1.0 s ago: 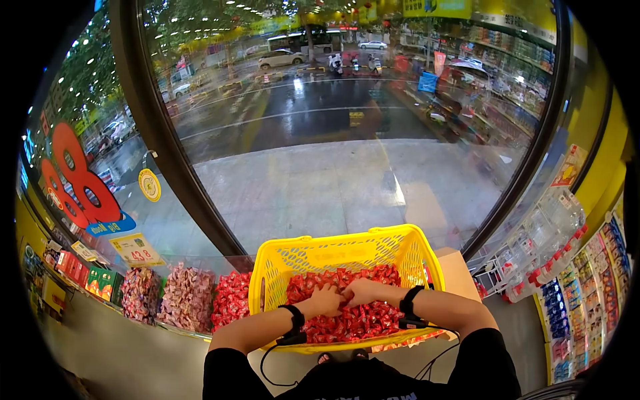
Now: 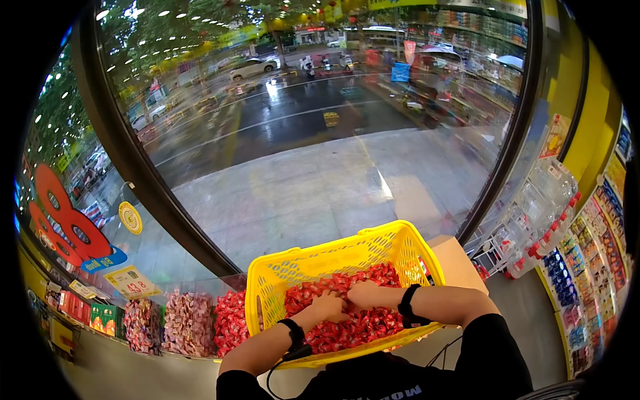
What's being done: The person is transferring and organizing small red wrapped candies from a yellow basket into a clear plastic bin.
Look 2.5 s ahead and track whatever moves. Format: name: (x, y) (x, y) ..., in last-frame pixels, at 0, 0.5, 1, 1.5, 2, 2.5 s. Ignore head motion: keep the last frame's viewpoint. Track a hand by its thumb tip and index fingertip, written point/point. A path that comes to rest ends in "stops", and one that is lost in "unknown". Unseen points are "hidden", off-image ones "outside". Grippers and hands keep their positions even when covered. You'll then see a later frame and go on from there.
handful of red wrapped candies: (346, 303) (342, 288) (353, 326) (320, 355) (258, 391) (229, 348)
left hand: (346, 320)/(344, 308) (344, 312)/(342, 305) (358, 344)/(356, 335) (321, 367)/(320, 362) (259, 396)/(253, 386) (238, 350)/(228, 345)
right hand: (357, 310)/(358, 303) (351, 311)/(355, 303) (372, 342)/(368, 331) (338, 367)/(333, 357) (268, 397)/(263, 388) (298, 361)/(300, 350)

